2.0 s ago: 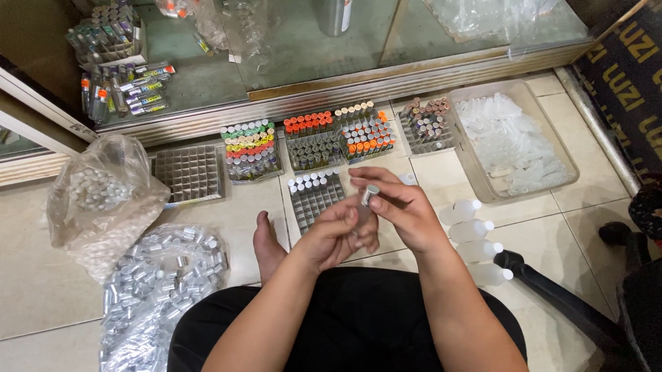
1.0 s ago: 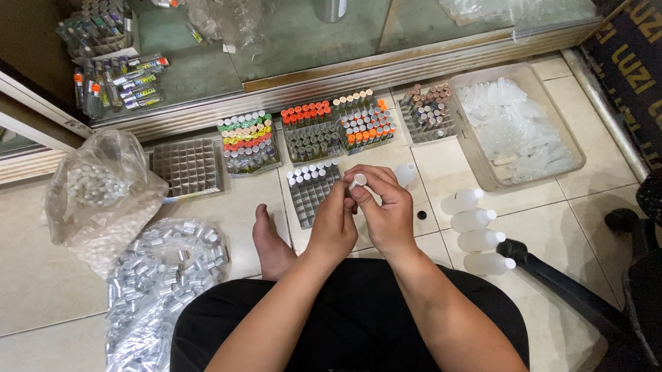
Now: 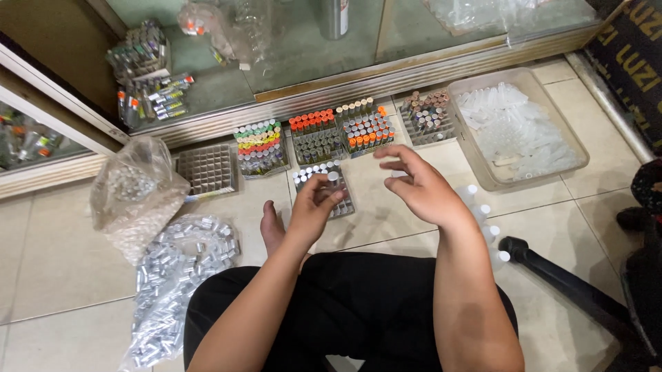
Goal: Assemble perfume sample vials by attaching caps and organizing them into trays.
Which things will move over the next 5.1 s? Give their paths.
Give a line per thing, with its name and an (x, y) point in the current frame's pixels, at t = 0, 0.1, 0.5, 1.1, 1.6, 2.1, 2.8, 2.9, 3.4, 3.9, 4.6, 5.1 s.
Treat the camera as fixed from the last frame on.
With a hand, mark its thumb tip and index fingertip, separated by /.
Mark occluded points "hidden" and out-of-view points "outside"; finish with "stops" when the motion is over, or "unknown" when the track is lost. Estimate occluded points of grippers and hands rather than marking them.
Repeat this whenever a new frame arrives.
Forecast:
glass vial with silver cap: (333, 185) (329, 191) (347, 207) (352, 182) (343, 197) (317, 212) (360, 211) (328, 212) (340, 201) (357, 215) (355, 211) (332, 208)
left hand: (342, 195)/(335, 182) (337, 201)/(332, 188) (346, 207)/(351, 196) (345, 198)/(339, 187) (248, 173)/(282, 162) (254, 176)/(309, 156) (264, 182)/(316, 168) (272, 186)/(327, 171) (266, 183)/(319, 170) (262, 185)/(310, 168) (264, 182)/(310, 165) (271, 188)/(320, 172)
right hand: (391, 183)/(377, 154) (396, 182)/(384, 170) (379, 198)/(367, 182) (343, 199)/(346, 164) (350, 192)/(367, 181) (318, 204)/(322, 205) (367, 217)/(354, 218) (321, 209)/(329, 199) (343, 189)/(353, 185) (346, 206)/(355, 205) (344, 206)/(357, 209) (327, 200)/(334, 198)

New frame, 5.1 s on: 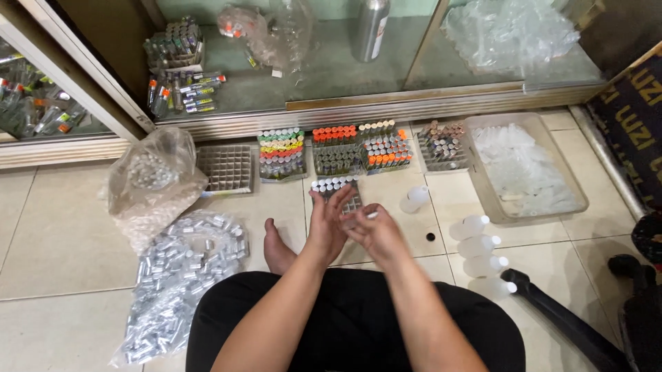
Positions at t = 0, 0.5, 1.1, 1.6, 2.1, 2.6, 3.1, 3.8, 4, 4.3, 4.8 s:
glass vial with silver cap: (360, 219) (397, 212) (373, 213) (383, 199) (359, 187) (353, 185) stops
left hand: (305, 192)/(349, 183) (295, 186)/(334, 177) (309, 189)/(352, 182) (314, 189)/(316, 183) (316, 185)/(313, 182) (302, 175)/(309, 183) (309, 177)/(306, 180) (306, 176)/(303, 180) (316, 180)/(311, 184) (342, 213)/(335, 211) (365, 286)/(356, 272)
right hand: (356, 210)/(362, 209) (388, 206)/(399, 198) (376, 202)/(381, 201) (377, 201)/(388, 185) (354, 192)/(357, 179) (351, 191)/(351, 181) (352, 189)/(351, 176) (357, 197)/(359, 186) (362, 212)/(365, 205) (367, 259)/(368, 252) (362, 278)/(367, 271)

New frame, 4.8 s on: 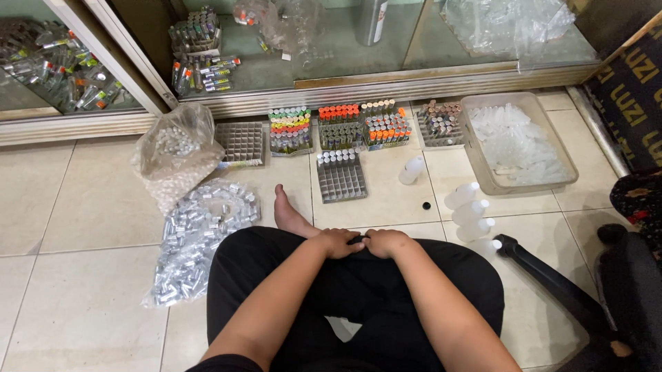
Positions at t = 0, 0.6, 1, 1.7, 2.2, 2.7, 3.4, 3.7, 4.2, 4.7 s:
uncapped clear glass vial: hidden hidden hidden hidden hidden hidden (495, 152) (519, 134) (438, 161) (374, 145)
left hand: (365, 242)/(358, 233) (308, 222)/(313, 213) (249, 197)/(250, 195) (265, 185)/(267, 183) (393, 185)/(391, 188) (451, 189)/(448, 193) (454, 192)/(451, 195) (462, 188)/(460, 185) (439, 173)/(440, 166) (385, 148)/(385, 145)
right hand: (364, 238)/(368, 235) (371, 243)/(369, 236) (372, 195)/(373, 192) (382, 199)/(384, 197) (513, 152)/(506, 153) (505, 155)/(489, 151) (494, 151)/(494, 150) (513, 133)/(513, 131) (446, 155)/(442, 151) (417, 165)/(439, 159)

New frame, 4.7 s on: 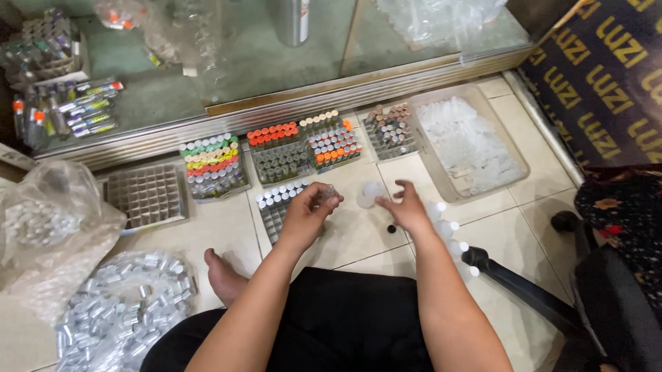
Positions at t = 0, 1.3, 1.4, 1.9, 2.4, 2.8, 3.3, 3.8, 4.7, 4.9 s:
open translucent plastic bottle: (369, 194) (367, 183) stops
left hand: (339, 199)/(338, 193) (343, 200)/(340, 197) (345, 198)/(341, 197) (346, 195)/(341, 202) (346, 196)/(343, 207) stops
right hand: (376, 199)/(398, 184) (349, 191)/(362, 167) (350, 193)/(361, 167) (353, 194)/(361, 165) (354, 196)/(356, 167) (359, 194)/(356, 167) (359, 193)/(356, 166) stops

